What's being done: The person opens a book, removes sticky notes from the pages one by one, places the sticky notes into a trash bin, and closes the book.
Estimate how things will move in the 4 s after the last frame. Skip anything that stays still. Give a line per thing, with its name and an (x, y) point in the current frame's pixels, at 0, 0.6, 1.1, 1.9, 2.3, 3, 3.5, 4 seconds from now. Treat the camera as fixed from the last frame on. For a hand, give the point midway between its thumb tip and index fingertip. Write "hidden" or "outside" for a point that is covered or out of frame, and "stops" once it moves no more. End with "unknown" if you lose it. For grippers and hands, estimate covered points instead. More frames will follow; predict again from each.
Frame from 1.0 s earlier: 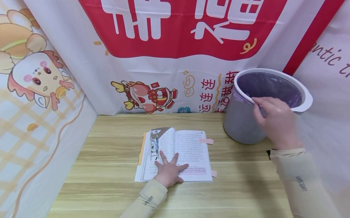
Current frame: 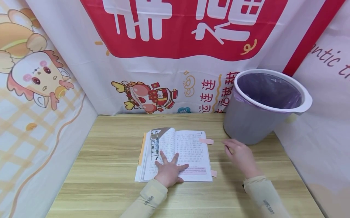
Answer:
pink sticky tab: (206, 141) (206, 141) (206, 141) (203, 141) (202, 141) (203, 140) (207, 137) (217, 134)
right hand: (221, 144) (214, 149) (212, 145) (204, 142) (203, 141) (204, 141) (207, 138) (215, 134)

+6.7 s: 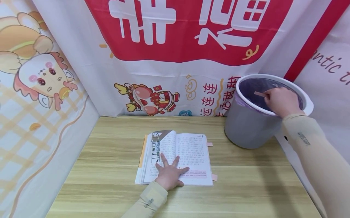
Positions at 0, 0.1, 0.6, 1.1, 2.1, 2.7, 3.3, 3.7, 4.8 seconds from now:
right hand: (262, 96) (261, 96) (261, 96) (263, 98) (244, 136) (211, 176) (205, 179) (210, 174) (205, 172)

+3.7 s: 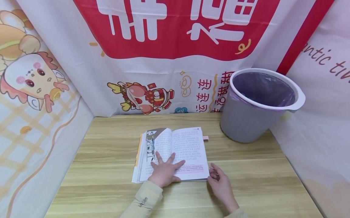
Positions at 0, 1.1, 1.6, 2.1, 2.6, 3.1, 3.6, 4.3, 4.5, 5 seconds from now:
left hand: (180, 170) (175, 165) (155, 153) (159, 164) (176, 169) (180, 171) stops
right hand: (207, 170) (201, 168) (194, 174) (194, 177) (194, 178) (195, 173) (188, 163) (184, 159) stops

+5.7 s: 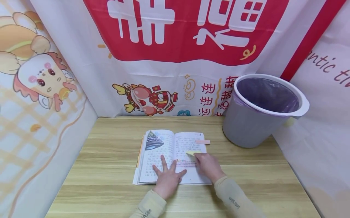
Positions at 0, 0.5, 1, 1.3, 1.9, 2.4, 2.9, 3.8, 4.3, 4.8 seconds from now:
yellow square sticky note: (192, 154) (196, 151) (205, 145) (211, 142) (241, 117) (272, 94) (272, 94) hidden hidden hidden
right hand: (193, 157) (198, 150) (207, 145) (214, 142) (245, 119) (275, 95) (273, 95) (263, 101) (231, 138) (216, 162)

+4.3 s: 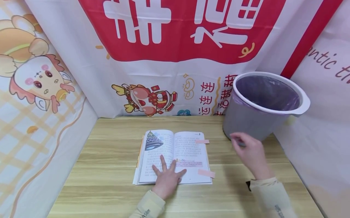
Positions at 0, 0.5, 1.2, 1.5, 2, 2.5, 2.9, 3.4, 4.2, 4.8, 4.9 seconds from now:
pink sticky tab: (206, 173) (206, 173) (206, 173) (204, 172) (203, 172) (203, 172) (203, 172) (204, 172) (208, 168) (233, 123) (241, 114)
right hand: (230, 137) (215, 161) (205, 174) (204, 174) (204, 173) (205, 172) (205, 173) (206, 174) (210, 164) (241, 122) (249, 114)

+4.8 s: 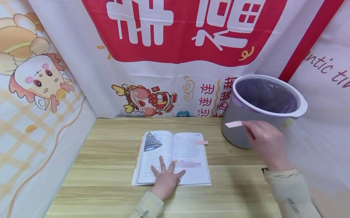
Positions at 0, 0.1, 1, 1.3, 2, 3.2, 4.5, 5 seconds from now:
pink sticky tab: (234, 124) (242, 116) hidden hidden hidden hidden hidden hidden
pink sticky tab: (201, 142) (201, 142) (201, 142) (201, 142) (201, 142) (199, 141) (201, 139) (209, 131)
right hand: (241, 124) (249, 115) (265, 101) (264, 99) (225, 119) (200, 142) (201, 138) (209, 133)

